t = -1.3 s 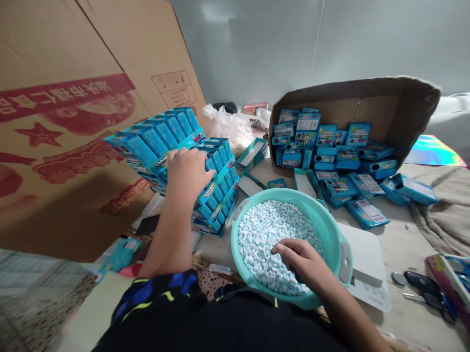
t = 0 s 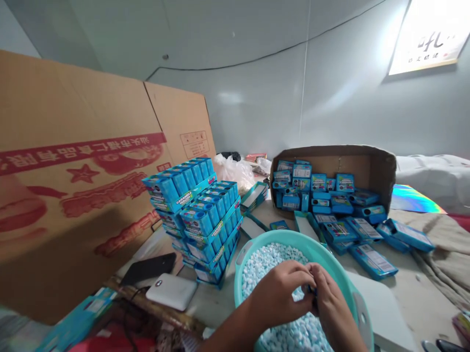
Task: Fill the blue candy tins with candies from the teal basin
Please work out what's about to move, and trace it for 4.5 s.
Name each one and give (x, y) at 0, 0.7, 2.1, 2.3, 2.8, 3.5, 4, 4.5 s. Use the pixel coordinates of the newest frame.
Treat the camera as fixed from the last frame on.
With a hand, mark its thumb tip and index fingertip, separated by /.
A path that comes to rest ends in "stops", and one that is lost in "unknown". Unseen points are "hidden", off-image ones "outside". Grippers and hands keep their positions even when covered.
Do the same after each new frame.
handful of small blue tin caps: (314, 292) (306, 296) (310, 294) (315, 289) (321, 300) (319, 291) (318, 291) (305, 307)
left hand: (313, 301)/(317, 293) (287, 309)/(281, 300) (237, 207)/(235, 195) (303, 284)/(298, 267) (324, 306)/(315, 300) (235, 196)/(232, 190) (235, 200)/(234, 190) (314, 308)/(319, 307)
right hand: (309, 264)/(303, 278) (284, 286)/(292, 302) (290, 280)/(293, 302) (305, 265)/(303, 287) (315, 266)/(312, 282) (299, 274)/(301, 296) (299, 275)/(300, 294) (286, 305)/(288, 308)

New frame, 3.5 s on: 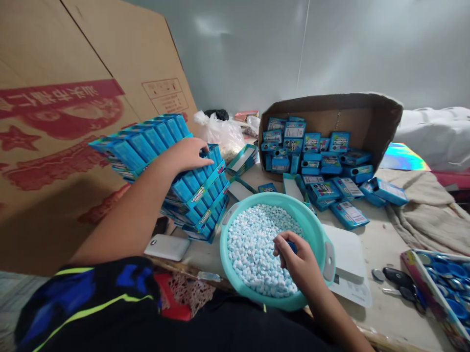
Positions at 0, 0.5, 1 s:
handful of small blue tin caps: (291, 245) (290, 246) (278, 257)
left hand: (213, 162)/(210, 155) (212, 166)/(211, 155) (284, 259)/(289, 258)
right hand: (273, 234)/(276, 249) (273, 235)/(275, 248) (261, 258)/(263, 259)

